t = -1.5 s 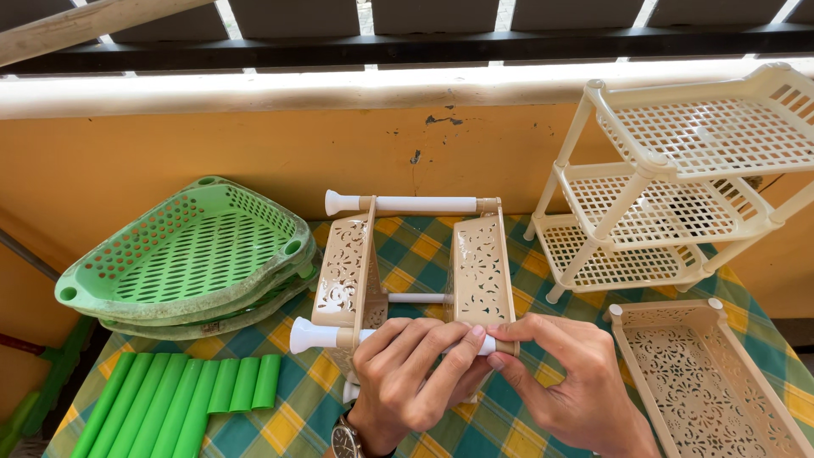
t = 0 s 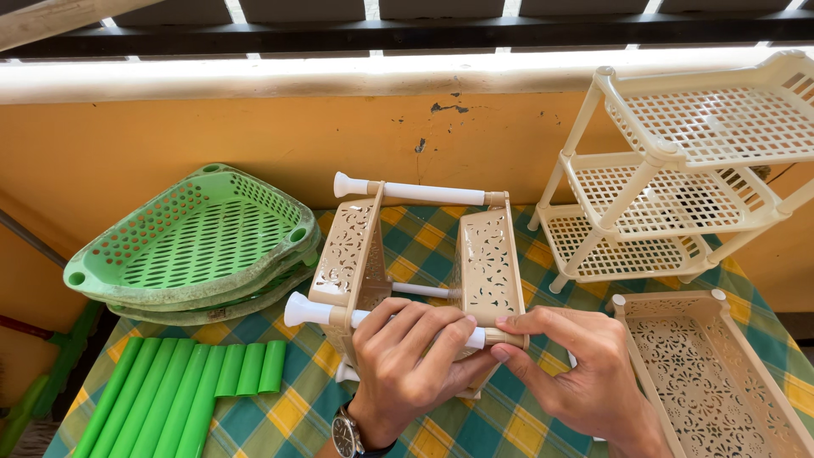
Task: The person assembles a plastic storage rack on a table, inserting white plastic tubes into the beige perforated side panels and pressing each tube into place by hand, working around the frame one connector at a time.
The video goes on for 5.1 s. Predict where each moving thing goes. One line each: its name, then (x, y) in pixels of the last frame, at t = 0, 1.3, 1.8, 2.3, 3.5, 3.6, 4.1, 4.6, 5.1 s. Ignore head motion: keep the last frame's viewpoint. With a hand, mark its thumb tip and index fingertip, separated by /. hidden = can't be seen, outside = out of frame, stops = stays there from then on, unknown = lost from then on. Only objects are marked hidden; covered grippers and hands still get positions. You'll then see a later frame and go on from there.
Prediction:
beige perforated tray with white legs: (352, 270) (355, 276) (360, 269) (358, 272) (335, 277) (336, 277) (343, 278) (352, 276) (354, 278)
beige perforated tray: (490, 277) (482, 311) (485, 299) (485, 299) (502, 310) (501, 312) (569, 329) (747, 342) (768, 381)
white plastic tube: (417, 328) (425, 300) (431, 300) (431, 304) (380, 291) (381, 290) (396, 305) (415, 318) (412, 321)
white plastic tube: (434, 193) (439, 181) (443, 181) (443, 183) (399, 171) (399, 170) (413, 179) (430, 186) (429, 187)
left hand: (502, 343)/(467, 321) (363, 362)/(320, 318) (370, 360)/(331, 321) (368, 359)/(331, 324) (356, 359)/(319, 326) (356, 360)/(318, 326) (362, 365)/(323, 332) (368, 370)/(332, 335) (367, 371)/(330, 336)
right hand: (498, 347)/(508, 325) (492, 381)/(495, 340) (477, 376)/(480, 350) (471, 366)/(476, 356) (484, 371)/(488, 357) (483, 372)/(487, 357) (541, 389)/(545, 374) (684, 416)/(721, 434) (697, 397)/(710, 392)

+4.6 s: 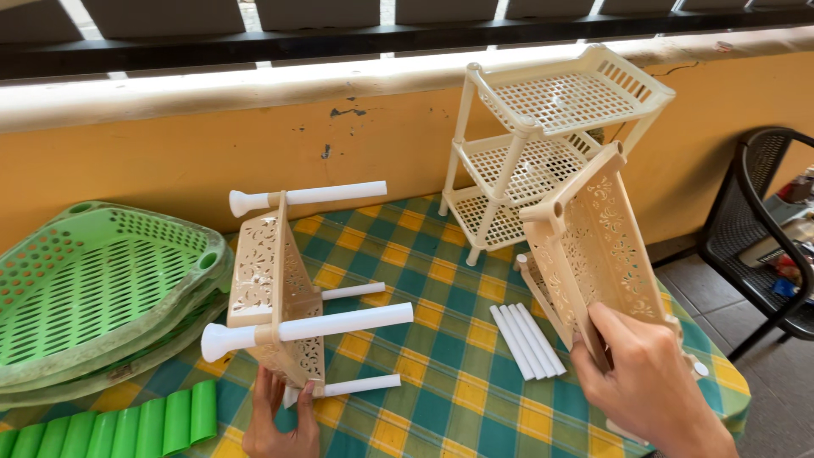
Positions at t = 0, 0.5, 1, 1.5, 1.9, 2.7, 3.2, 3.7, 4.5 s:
beige perforated tray with white legs: (272, 295) (275, 297) (277, 297) (279, 297) (280, 296) (309, 317) (291, 346) (291, 319) (292, 310)
beige perforated tray: (595, 261) (622, 293) (618, 300) (619, 303) (612, 298) (575, 299) stops
white plastic tube: (346, 321) (344, 325) (348, 325) (350, 324) (363, 312) (409, 321) (405, 328) (408, 326) (414, 333)
white plastic tube: (336, 192) (335, 193) (338, 194) (339, 194) (346, 190) (363, 203) (355, 213) stops
left hand: (308, 385)/(261, 360) (308, 388)/(260, 363) (308, 388)/(261, 363) (309, 385)/(262, 361) (310, 381)/(264, 358) (344, 405)/(290, 380) (277, 431)/(244, 386) (345, 382)/(339, 334) (352, 383)/(339, 345)
right hand: (574, 336)/(599, 340) (584, 323)/(592, 316) (574, 330)/(579, 321) (573, 329)/(580, 322) (562, 324)/(581, 315) (495, 307)/(499, 280) (462, 318)/(454, 287) (415, 329)/(403, 306) (409, 351)/(422, 350)

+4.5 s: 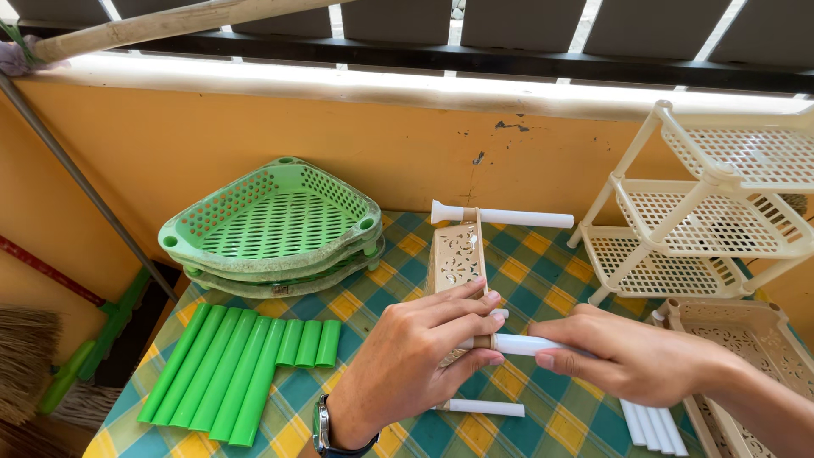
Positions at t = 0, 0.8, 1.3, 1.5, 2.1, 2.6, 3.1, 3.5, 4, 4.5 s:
white plastic tube: (544, 346) (546, 351) (544, 352) (544, 355) (544, 350) (544, 351) (552, 354) (622, 347) (622, 377) (612, 388)
right hand: (540, 359)/(547, 365) (541, 368)/(546, 354) (533, 362)/(540, 369) (541, 371)/(558, 362) (540, 372)/(547, 345) (556, 368)/(550, 343) (563, 376)/(573, 350) (620, 367)/(627, 340) (619, 391)/(628, 388) (612, 405)/(626, 405)

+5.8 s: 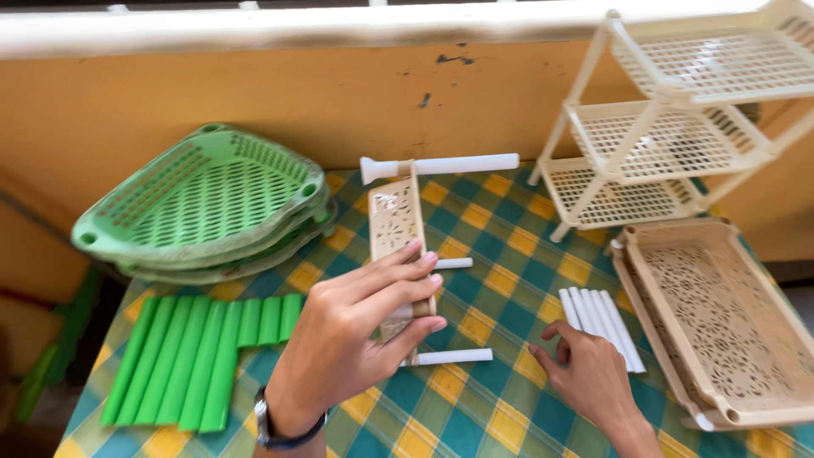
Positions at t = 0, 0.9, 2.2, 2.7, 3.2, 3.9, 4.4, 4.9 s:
beige perforated tray with white legs: (398, 248) (393, 264) (415, 298) (426, 343) (420, 343) (415, 366) stops
white plastic tube: (467, 164) (462, 165) (503, 202) (523, 268) (517, 284) (515, 295) (517, 287) (523, 294)
left hand: (436, 324)/(433, 283) (397, 185)/(393, 149) (415, 225)/(425, 203) (435, 300)/(438, 273) (435, 308)/(432, 286) (430, 317)/(426, 294) stops
right hand: (533, 351)/(548, 342) (505, 296)/(508, 287) (517, 190)/(503, 201) (536, 269)/(528, 280) (530, 298)/(530, 287) (528, 308)/(540, 285) (547, 290)/(559, 304) (542, 308)/(550, 292)

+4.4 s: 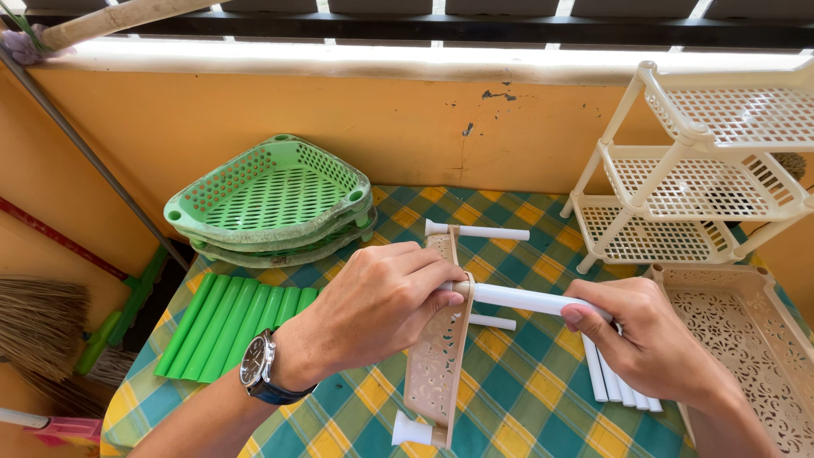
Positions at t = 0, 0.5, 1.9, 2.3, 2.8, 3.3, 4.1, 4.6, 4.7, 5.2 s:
beige perforated tray with white legs: (436, 350) (439, 350) (440, 353) (443, 350) (442, 350) (449, 330) (458, 329) (456, 331) (456, 330) (451, 327)
white plastic tube: (537, 302) (542, 306) (545, 306) (551, 311) (556, 309) (495, 439) outside outside outside (466, 437)
left hand: (453, 303)/(455, 285) (456, 306)/(456, 290) (460, 310)/(461, 293) (461, 313)/(461, 299) (460, 309)/(460, 294) (462, 271)/(461, 258) (476, 266)/(474, 251) (478, 267)/(475, 253) (471, 267)/(472, 253) (460, 262)/(462, 241)
right hand: (564, 306)/(576, 323) (557, 318)/(567, 306) (567, 318)/(579, 297) (582, 338)/(589, 292) (596, 329)/(604, 305) outside/(538, 452) outside outside outside (492, 455)/(484, 433)

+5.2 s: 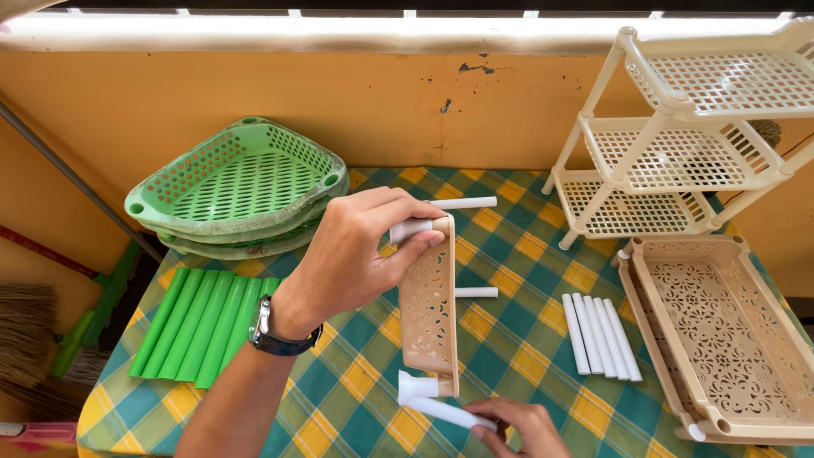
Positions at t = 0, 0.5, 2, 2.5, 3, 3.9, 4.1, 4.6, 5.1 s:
beige perforated tray with white legs: (429, 305) (427, 304) (436, 308) (426, 343) (430, 342) (427, 321) (425, 288) (429, 283) (455, 286)
white plastic tube: (450, 413) (524, 337) hidden (567, 337) stops
left hand: (436, 239)/(437, 218) (428, 252)/(429, 228) (443, 387)/(457, 355) (431, 437)/(425, 438) (386, 257)/(373, 225) (411, 229)/(402, 205) (416, 256)/(404, 229) (421, 350)/(412, 327) (416, 210)/(410, 172)
right hand: (478, 429)/(469, 407) (538, 375)/(537, 359) (523, 296)/(516, 287) (514, 236)/(504, 228) (511, 221)/(496, 226) (548, 211)/(533, 200) (567, 224)/(555, 206) (583, 337)/(579, 313) (582, 337)/(576, 306)

